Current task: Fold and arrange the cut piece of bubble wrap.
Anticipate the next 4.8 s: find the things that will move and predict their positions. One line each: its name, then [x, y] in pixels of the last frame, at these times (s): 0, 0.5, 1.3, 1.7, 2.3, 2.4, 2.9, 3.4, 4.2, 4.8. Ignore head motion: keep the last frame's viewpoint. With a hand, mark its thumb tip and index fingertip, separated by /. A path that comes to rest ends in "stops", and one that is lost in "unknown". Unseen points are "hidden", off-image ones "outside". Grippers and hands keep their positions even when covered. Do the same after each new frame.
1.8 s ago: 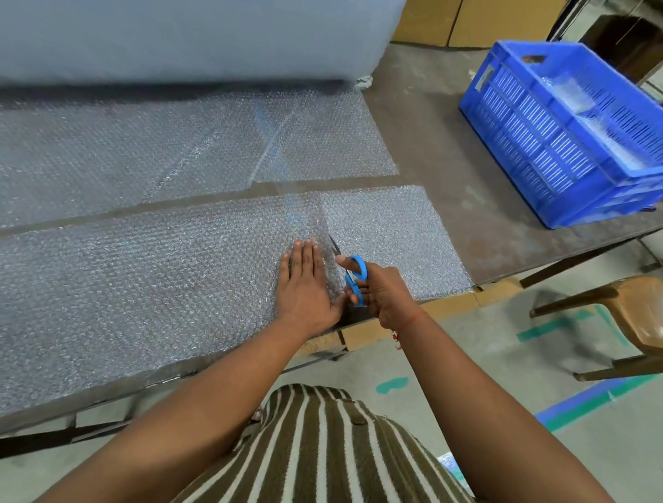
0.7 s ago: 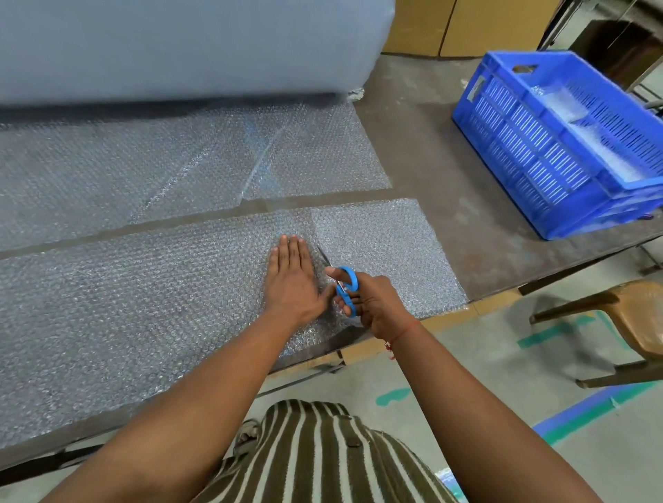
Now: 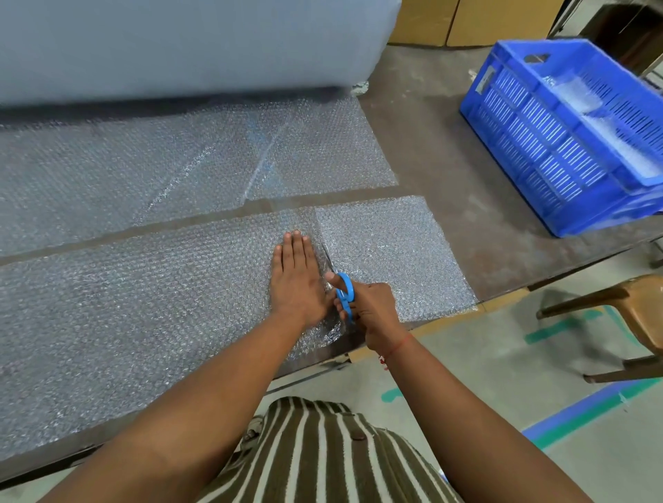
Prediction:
blue-handled scissors: [338, 280] [336, 275] [332, 263] [330, 257] [329, 251] [329, 251] [326, 248] [323, 245] [320, 239] [320, 238]
left hand: [337, 284]/[302, 237] [339, 285]/[303, 237] [338, 282]/[302, 235] [337, 279]/[302, 236] [339, 275]/[296, 219] stops
right hand: [327, 277]/[333, 299] [328, 271]/[340, 294] [321, 261]/[335, 275] [313, 252]/[328, 266] [316, 251]/[325, 262] [315, 250]/[324, 262] [313, 245]/[324, 263] [311, 244]/[324, 260] [306, 238]/[320, 251] [306, 239]/[319, 252]

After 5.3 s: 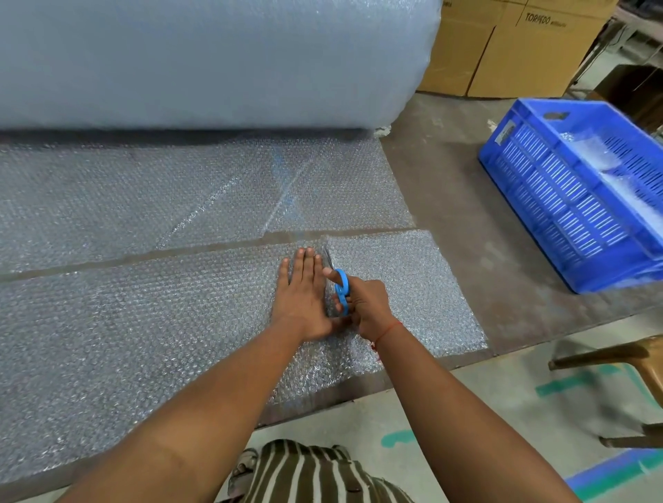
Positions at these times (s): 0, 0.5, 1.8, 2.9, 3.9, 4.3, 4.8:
blue-handled scissors: [337, 277] [338, 280] [336, 275] [332, 263] [418, 274] [445, 270] [522, 288]
square piece of bubble wrap: [405, 291] [405, 291] [405, 291] [405, 291] [410, 301] [429, 303] [427, 301]
left hand: [351, 312]/[315, 254] [349, 311]/[313, 254] [354, 314]/[314, 254] [356, 316]/[315, 254] [356, 302]/[318, 254] [361, 302]/[327, 255] [420, 326]/[387, 302]
right hand: [322, 276]/[335, 289] [325, 278]/[334, 293] [324, 271]/[334, 285] [319, 263]/[332, 280] [408, 275]/[406, 289] [434, 273]/[430, 286] [499, 300]/[507, 307]

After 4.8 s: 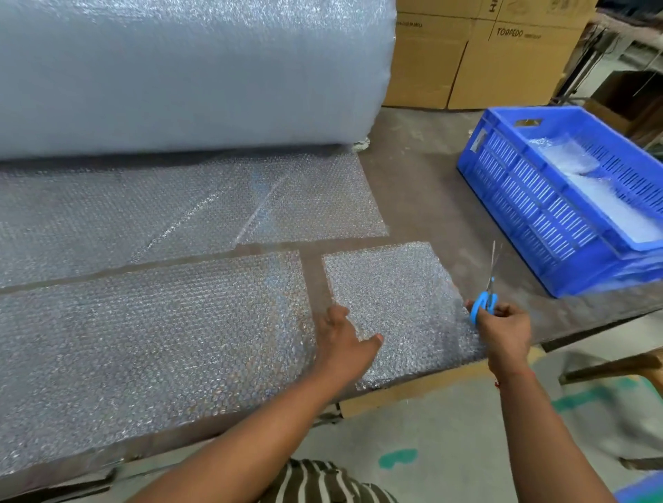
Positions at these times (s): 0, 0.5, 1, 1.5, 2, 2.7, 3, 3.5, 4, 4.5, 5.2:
blue-handled scissors: [488, 291] [485, 314] [477, 321] [474, 327] [462, 310] [428, 314] [434, 319] stops
square piece of bubble wrap: [397, 308] [411, 314] [411, 315] [412, 312] [365, 305] [334, 333] [337, 328] [305, 335] [298, 341] [296, 329] [222, 329]
left hand: [380, 332]/[349, 309] [392, 324]/[360, 296] [412, 360]/[380, 339] [380, 339]/[379, 327] [325, 326]/[333, 276] [290, 355]/[278, 294] [308, 344]/[289, 278] [258, 369]/[242, 298] [244, 348]/[245, 330] [242, 357]/[245, 290] [183, 341]/[160, 289]
right hand: [467, 305]/[477, 312] [478, 327]/[502, 331] [471, 335]/[488, 351] [460, 334]/[473, 353] [453, 315]/[453, 334] [449, 321]/[445, 320] [415, 355]/[418, 373] [373, 367]/[381, 362] [357, 333]/[379, 310] [367, 319]/[363, 304] [284, 311]/[290, 297]

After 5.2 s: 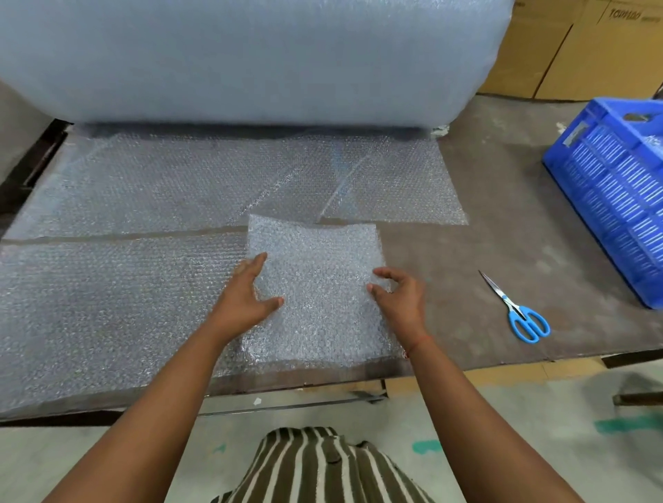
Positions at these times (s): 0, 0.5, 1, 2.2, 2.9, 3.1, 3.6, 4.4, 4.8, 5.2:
blue-handled scissors: [518, 312] [518, 312] [518, 312] [518, 312] [511, 307] [515, 307] [513, 313] [236, 428] [229, 455] [233, 440]
left hand: [284, 299]/[265, 250] [297, 300]/[278, 251] [297, 304]/[276, 255] [309, 301]/[290, 261] [368, 309]/[354, 258] [385, 304]/[371, 254] [345, 291]/[319, 243] [225, 380]/[227, 359] [237, 377]/[237, 369] [234, 365]/[235, 363]
right hand: [369, 285]/[375, 273] [378, 289]/[384, 276] [372, 286]/[387, 263] [340, 310]/[355, 273] [505, 324]/[510, 316] [527, 330]/[526, 317] [510, 323]/[533, 332] [220, 422]/[226, 447] [210, 460]/[220, 481] [215, 434]/[225, 461]

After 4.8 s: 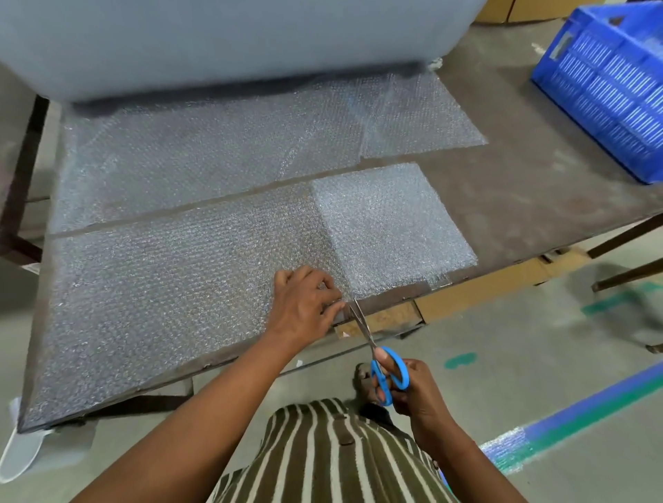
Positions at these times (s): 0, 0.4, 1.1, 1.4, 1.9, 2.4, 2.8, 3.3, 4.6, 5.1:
blue-handled scissors: [378, 356] [376, 346] [368, 332] [366, 331] [365, 325] [365, 327] [360, 313] [357, 305] [353, 294] [346, 281]
left hand: [343, 306]/[340, 299] [335, 297]/[335, 295] [339, 301]/[338, 297] [339, 299]/[339, 295] [338, 297]/[339, 292] [333, 295]/[333, 290] [337, 297]/[336, 293] [336, 302]/[336, 286] [330, 280]/[309, 236] [328, 276]/[303, 238]
right hand: [379, 354]/[371, 381] [370, 337]/[369, 366] [359, 330]/[364, 358] [363, 334]/[362, 357] [357, 327]/[361, 348] [356, 328]/[366, 354] [353, 313]/[362, 337] [354, 308]/[356, 332] [344, 291]/[352, 318] [339, 274]/[344, 303]

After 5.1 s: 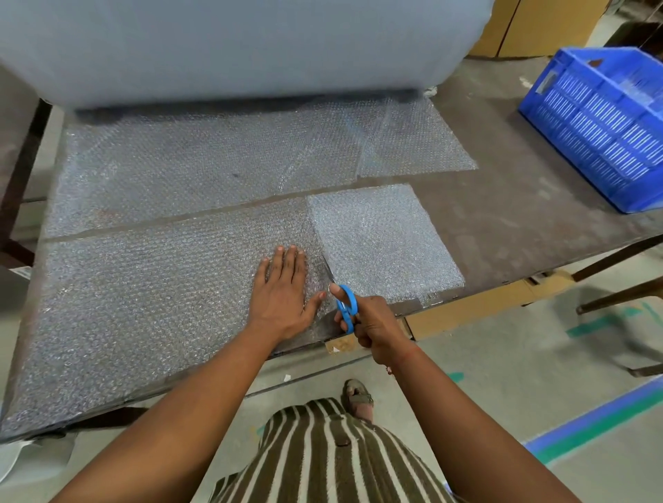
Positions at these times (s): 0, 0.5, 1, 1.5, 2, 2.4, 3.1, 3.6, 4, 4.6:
blue-handled scissors: [340, 295] [338, 290] [335, 277] [331, 271] [329, 264] [326, 254] [324, 247] [321, 240] [322, 236] [316, 221]
right hand: [333, 287]/[337, 316] [328, 283]/[336, 310] [323, 266]/[328, 292] [320, 263]/[327, 290] [316, 256]/[326, 281] [314, 246]/[322, 267] [313, 238]/[320, 260] [308, 233]/[318, 253] [309, 231]/[320, 251] [304, 214]/[313, 235]

